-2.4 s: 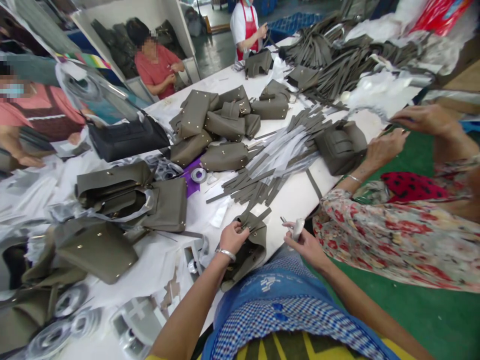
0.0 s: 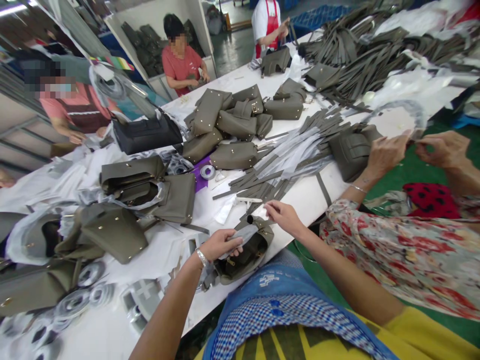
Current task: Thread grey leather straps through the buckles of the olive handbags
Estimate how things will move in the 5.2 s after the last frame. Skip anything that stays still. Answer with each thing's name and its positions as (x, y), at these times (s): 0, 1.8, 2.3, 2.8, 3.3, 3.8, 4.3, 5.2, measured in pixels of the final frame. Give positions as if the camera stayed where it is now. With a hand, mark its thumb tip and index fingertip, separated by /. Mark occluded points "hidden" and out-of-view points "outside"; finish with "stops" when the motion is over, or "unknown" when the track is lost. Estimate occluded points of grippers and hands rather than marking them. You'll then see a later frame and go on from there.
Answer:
olive handbag: (245, 253) (253, 256) (241, 235) (241, 240) (244, 240) (244, 244) (251, 244) (254, 243)
grey strap in clear plastic sleeve: (243, 235) (244, 241) (221, 241) (227, 233) (230, 232) (202, 229) (204, 229) (203, 235)
left hand: (244, 240)/(241, 247) (235, 248)/(233, 223) (185, 245)/(181, 227) (196, 241)/(224, 259) (240, 231)/(237, 233) (241, 228)/(247, 218) (264, 235)/(259, 236) (272, 235)/(268, 245)
right hand: (266, 207)/(263, 209) (266, 239)/(263, 239) (266, 223)/(264, 224) (265, 236)/(263, 230) (278, 247)/(278, 252) (278, 242)/(281, 253) (278, 236)/(279, 245) (289, 240)/(286, 229)

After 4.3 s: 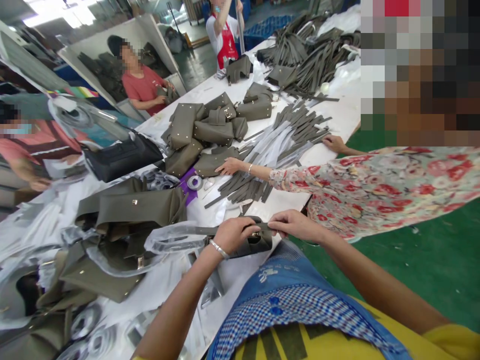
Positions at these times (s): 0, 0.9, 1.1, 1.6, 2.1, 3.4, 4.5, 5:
grey strap in clear plastic sleeve: (199, 237) (199, 243) (195, 241) (192, 252) (207, 242) (248, 209) (245, 220) (238, 218)
left hand: (258, 228)/(254, 231) (265, 226)/(264, 238) (265, 226)/(262, 239) (265, 231)/(260, 213) (251, 228)/(248, 221) (249, 217)/(253, 220) (240, 222)/(236, 237) (234, 220)/(234, 234)
right hand: (270, 225)/(274, 234) (281, 227)/(277, 217) (271, 232)/(266, 219) (268, 225)/(261, 219) (290, 206)/(289, 207) (250, 241)/(247, 220) (255, 232)/(251, 223) (254, 230)/(249, 222)

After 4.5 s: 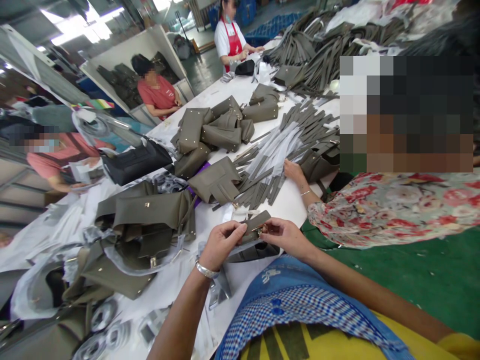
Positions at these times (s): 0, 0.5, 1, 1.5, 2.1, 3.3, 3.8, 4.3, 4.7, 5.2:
grey strap in clear plastic sleeve: (251, 224) (244, 222) (261, 222) (222, 223) (219, 228) (223, 235) (228, 237) (226, 237) (240, 218) (243, 219)
left hand: (246, 226)/(243, 241) (240, 225)/(241, 238) (265, 244)/(260, 225) (233, 227)/(241, 222) (220, 228)/(224, 222) (222, 231)/(228, 230) (224, 231)/(228, 232) (220, 233)/(226, 232) (246, 240)/(248, 235) (257, 241)/(253, 225)
right hand: (262, 236)/(258, 227) (261, 235)/(256, 226) (266, 215)/(265, 226) (251, 237)/(242, 226) (247, 240)/(240, 238) (244, 240)/(235, 232) (245, 241)/(234, 233) (244, 241)/(234, 235) (242, 241)/(234, 230) (255, 217)/(249, 209)

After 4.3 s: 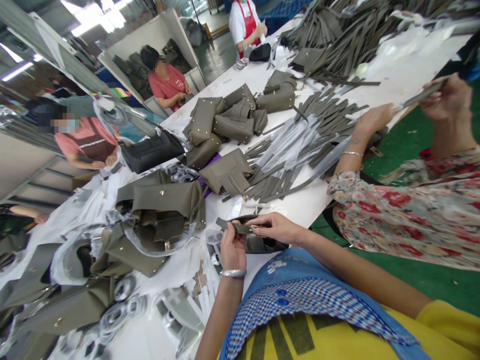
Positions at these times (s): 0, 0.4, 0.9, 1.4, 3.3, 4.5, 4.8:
grey strap in clear plastic sleeve: (237, 227) (252, 210) (255, 210) (265, 219) (281, 193) (256, 219) (256, 219)
left hand: (231, 223)/(236, 223) (257, 231)/(259, 227) (267, 234)/(264, 217) (268, 237)/(264, 223) (286, 200)/(286, 209) (255, 224)/(254, 228) (258, 228)/(256, 226)
right hand: (254, 232)/(245, 226) (253, 232)/(245, 221) (268, 210)/(261, 201) (269, 218)/(266, 211) unknown

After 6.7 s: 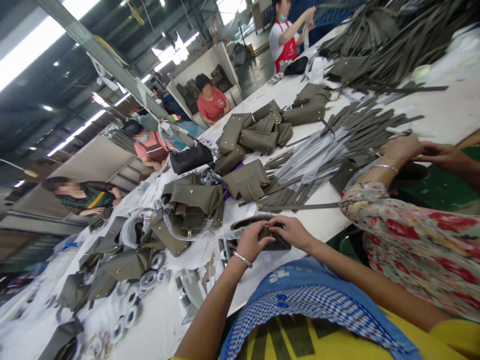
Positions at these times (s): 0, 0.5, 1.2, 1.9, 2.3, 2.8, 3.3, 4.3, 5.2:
left hand: (273, 237)/(271, 224) (267, 236)/(266, 229) (263, 234)/(264, 231) (266, 236)/(264, 236) (265, 236)/(264, 235) (264, 239)/(262, 240) (260, 240)/(259, 240) (264, 241)/(263, 238) (271, 243)/(269, 232)
right hand: (272, 229)/(268, 227) (273, 228)/(269, 226) (275, 236)/(271, 229) (273, 238)/(268, 228) (271, 240)/(267, 231) (269, 244)/(265, 235) (268, 244)/(264, 235) (271, 245)/(264, 233) (274, 238)/(269, 227)

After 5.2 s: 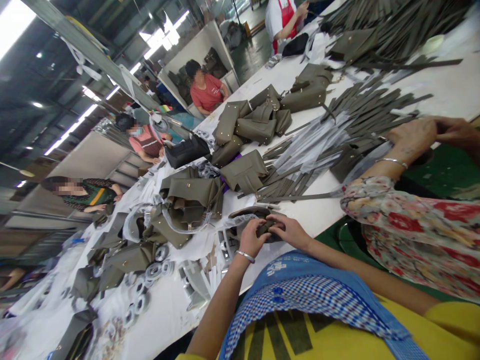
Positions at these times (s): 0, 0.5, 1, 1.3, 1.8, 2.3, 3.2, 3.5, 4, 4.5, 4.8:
grey strap in clear plastic sleeve: (253, 210) (253, 215) (272, 222) (278, 221) (259, 214) (251, 220) (245, 220) (245, 215) (241, 214) (237, 215) (237, 222)
left hand: (268, 234)/(266, 223) (275, 232)/(271, 222) (270, 229)/(267, 222) (269, 228)/(267, 222) (258, 234)/(257, 217) (252, 225)/(251, 218) (248, 220)/(250, 219) (256, 223)/(258, 220) (254, 225)/(254, 222) (255, 225)/(257, 224) (258, 235)/(260, 231)
right hand: (271, 228)/(267, 218) (270, 225)/(274, 224) (292, 216)/(295, 220) (309, 216)/(311, 222) (274, 226)/(268, 211) (267, 226)/(260, 216) (264, 229)/(259, 218) (264, 230)/(258, 219) (263, 223)/(260, 212) (261, 225)/(257, 209) (264, 228)/(259, 211)

